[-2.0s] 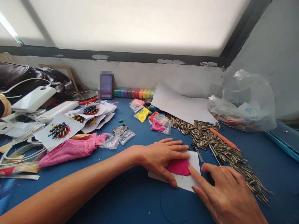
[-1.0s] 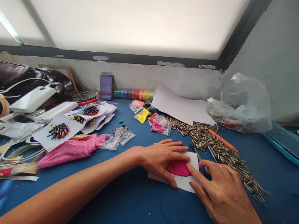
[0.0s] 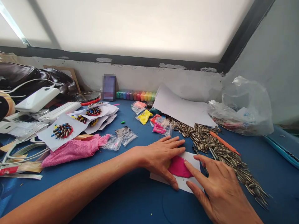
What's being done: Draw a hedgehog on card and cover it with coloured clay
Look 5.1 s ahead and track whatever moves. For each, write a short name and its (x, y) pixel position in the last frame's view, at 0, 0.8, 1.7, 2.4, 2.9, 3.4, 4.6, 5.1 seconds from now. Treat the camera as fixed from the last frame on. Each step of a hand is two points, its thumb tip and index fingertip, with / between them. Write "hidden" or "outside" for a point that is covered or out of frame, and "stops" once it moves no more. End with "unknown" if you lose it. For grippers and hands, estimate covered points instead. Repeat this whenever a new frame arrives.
left hand: (180, 192)/(188, 150) (179, 194)/(186, 146) (177, 190)/(183, 150) (176, 191)/(182, 149) (176, 191)/(181, 149) (177, 191)/(182, 149) (176, 190)/(179, 145) (174, 184)/(180, 149)
right hand: (190, 178)/(185, 162) (188, 170)/(184, 159) (177, 167)/(173, 157) (176, 168)/(171, 159) (176, 167)/(170, 159) (178, 169)/(170, 161) (177, 165)/(169, 158) (180, 166)/(171, 158)

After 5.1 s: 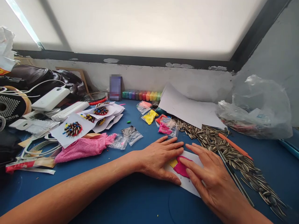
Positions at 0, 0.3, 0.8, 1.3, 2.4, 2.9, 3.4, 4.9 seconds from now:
right hand: (188, 169)/(178, 160) (187, 173)/(178, 164) (187, 175)/(178, 167) (185, 177)/(175, 168) (185, 166)/(177, 160) (185, 165)/(177, 157) (183, 165)/(175, 158) (198, 170)/(189, 154)

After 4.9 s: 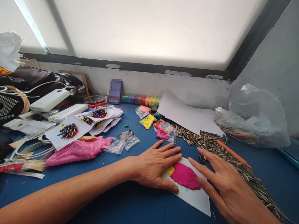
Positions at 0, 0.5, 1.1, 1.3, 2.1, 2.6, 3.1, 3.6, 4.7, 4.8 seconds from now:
right hand: (195, 178)/(187, 160) (190, 191)/(182, 169) (192, 182)/(183, 162) (194, 181)/(186, 162) (192, 184)/(185, 166) (189, 180)/(182, 163) (189, 198)/(180, 173) (187, 189)/(179, 169) (194, 191)/(184, 176) (194, 190)/(183, 176)

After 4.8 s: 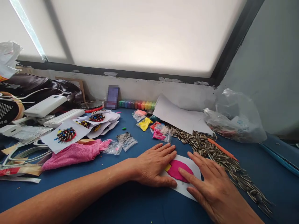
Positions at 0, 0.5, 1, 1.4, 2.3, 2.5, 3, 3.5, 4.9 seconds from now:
right hand: (189, 182)/(179, 171) (191, 178)/(182, 168) (192, 178)/(184, 165) (189, 182)/(182, 167) (190, 183)/(184, 167) (190, 181)/(184, 167) (191, 187)/(184, 171) (192, 186)/(184, 172) (188, 192)/(180, 171)

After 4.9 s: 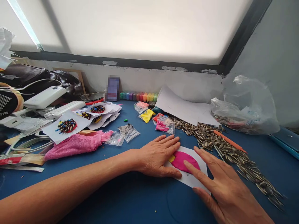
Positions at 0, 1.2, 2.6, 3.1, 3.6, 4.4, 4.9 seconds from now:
right hand: (193, 183)/(185, 162) (182, 164)/(177, 153) (187, 164)/(181, 150) (183, 164)/(178, 152) (186, 165)/(182, 152) (191, 173)/(188, 153) (194, 172)/(187, 154)

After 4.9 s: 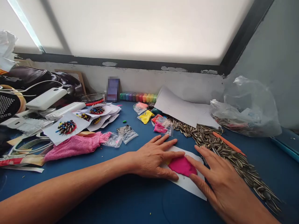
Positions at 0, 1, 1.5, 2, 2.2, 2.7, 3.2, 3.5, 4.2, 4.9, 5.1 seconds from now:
left hand: (181, 184)/(185, 154) (181, 182)/(181, 145) stops
right hand: (190, 175)/(184, 156) (178, 172)/(173, 155) (184, 171)/(178, 153) (190, 188)/(183, 166) (193, 192)/(183, 171) (191, 190)/(179, 171) (198, 184)/(189, 165) (199, 188)/(187, 171) (198, 185)/(190, 168) (197, 180)/(192, 162) (198, 180)/(192, 160)

